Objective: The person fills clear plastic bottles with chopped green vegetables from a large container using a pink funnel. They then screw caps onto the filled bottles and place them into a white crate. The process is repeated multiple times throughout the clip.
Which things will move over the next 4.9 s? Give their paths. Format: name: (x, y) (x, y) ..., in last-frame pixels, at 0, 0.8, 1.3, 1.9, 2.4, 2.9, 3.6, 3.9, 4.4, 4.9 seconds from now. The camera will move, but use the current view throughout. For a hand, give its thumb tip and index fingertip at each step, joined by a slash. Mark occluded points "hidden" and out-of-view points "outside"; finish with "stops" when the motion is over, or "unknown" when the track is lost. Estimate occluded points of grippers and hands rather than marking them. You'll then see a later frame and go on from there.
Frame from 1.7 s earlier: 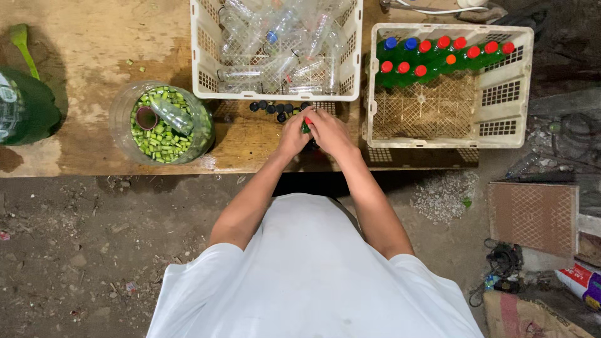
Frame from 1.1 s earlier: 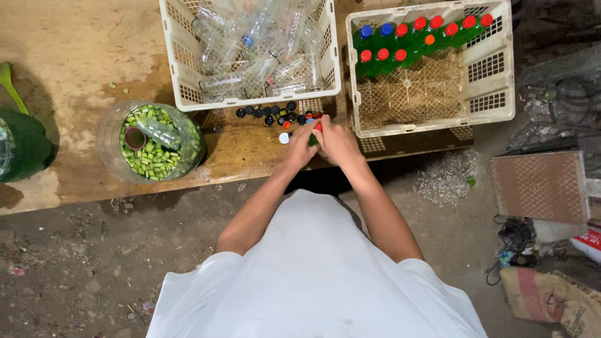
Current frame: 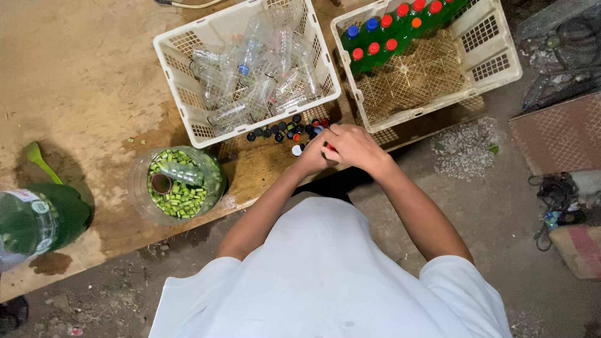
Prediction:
green-filled bottle with red cap: (330, 149) (363, 116) (425, 90) (468, 57) (461, 41) (442, 35) (440, 39) (433, 40) (434, 33) (430, 43)
left hand: (340, 159)/(337, 139) (356, 119)/(352, 111) (408, 98)/(408, 90) (446, 74)/(442, 64) (439, 67)/(437, 42) (414, 53)/(414, 38) (420, 50)/(417, 28) (420, 50)/(416, 24) (417, 53)/(418, 34) (420, 47)/(419, 26)
right hand: (323, 150)/(331, 140) (352, 105)/(362, 118) (406, 90)/(416, 91) (443, 63)/(453, 66) (439, 57)/(447, 51) (423, 51)/(431, 41) (421, 60)/(436, 35) (418, 59)/(427, 40) (420, 51)/(429, 38) (412, 61)/(425, 40)

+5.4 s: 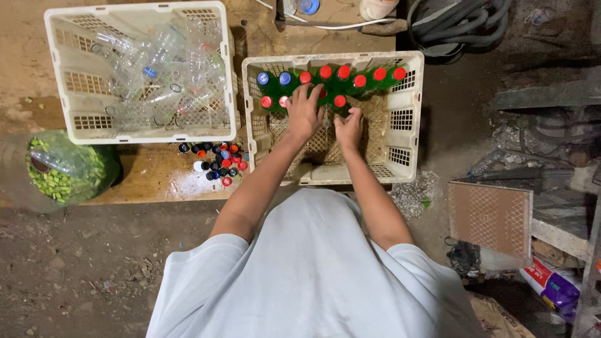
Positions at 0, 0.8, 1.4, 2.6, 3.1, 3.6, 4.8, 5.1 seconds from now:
empty clear bottle with red neck ring: (200, 109) (200, 109) (200, 109) (211, 75) (223, 55) (198, 65) (45, 163) (47, 164)
left hand: (320, 109)/(321, 84) (236, 139)/(230, 120) (166, 154)/(156, 139) (217, 86)/(218, 76) (232, 73)/(225, 63) (200, 78)/(200, 65) (61, 166)/(47, 162) (59, 165)/(44, 161)
right hand: (336, 116)/(350, 111) (249, 128)/(250, 126) (180, 137)/(181, 135) (214, 72)/(226, 61) (223, 60)/(239, 57) (205, 73)/(210, 69) (71, 155)/(69, 153) (71, 146)/(70, 142)

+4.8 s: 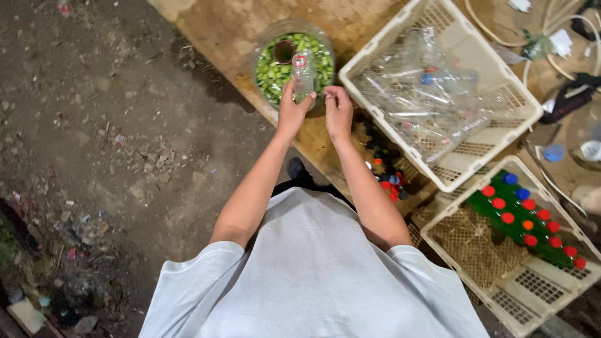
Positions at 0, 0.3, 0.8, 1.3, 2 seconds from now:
empty clear bottle with red neck ring: (302, 77) (280, 68) (283, 57) (283, 54) (297, 51)
pink funnel: (284, 51) (284, 51) (284, 51) (310, 38) (312, 17)
left hand: (314, 94)/(300, 76) (291, 80)/(279, 62) (290, 71)/(278, 50) (290, 66)/(277, 45) (293, 68)/(288, 44)
right hand: (329, 95)/(327, 90) (312, 76)/(311, 70) (300, 55)/(297, 43) (307, 65)/(306, 62) (323, 41)/(318, 32)

